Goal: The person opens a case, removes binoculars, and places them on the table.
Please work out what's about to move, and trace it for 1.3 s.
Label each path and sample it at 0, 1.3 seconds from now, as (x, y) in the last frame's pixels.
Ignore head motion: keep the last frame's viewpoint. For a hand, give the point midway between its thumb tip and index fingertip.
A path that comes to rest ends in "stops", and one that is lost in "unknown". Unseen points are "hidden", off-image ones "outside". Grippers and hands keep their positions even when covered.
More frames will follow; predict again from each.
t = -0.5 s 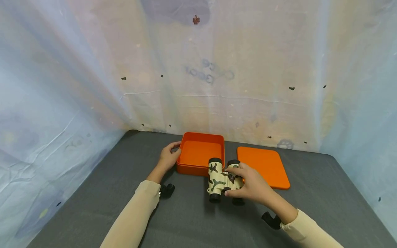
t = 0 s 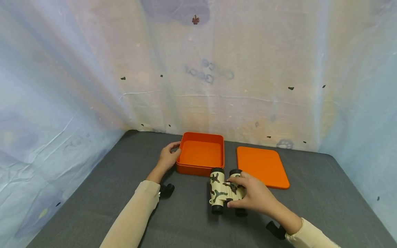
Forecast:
camouflage binoculars: (227, 192) (226, 202)
right hand: (224, 195) (223, 206)

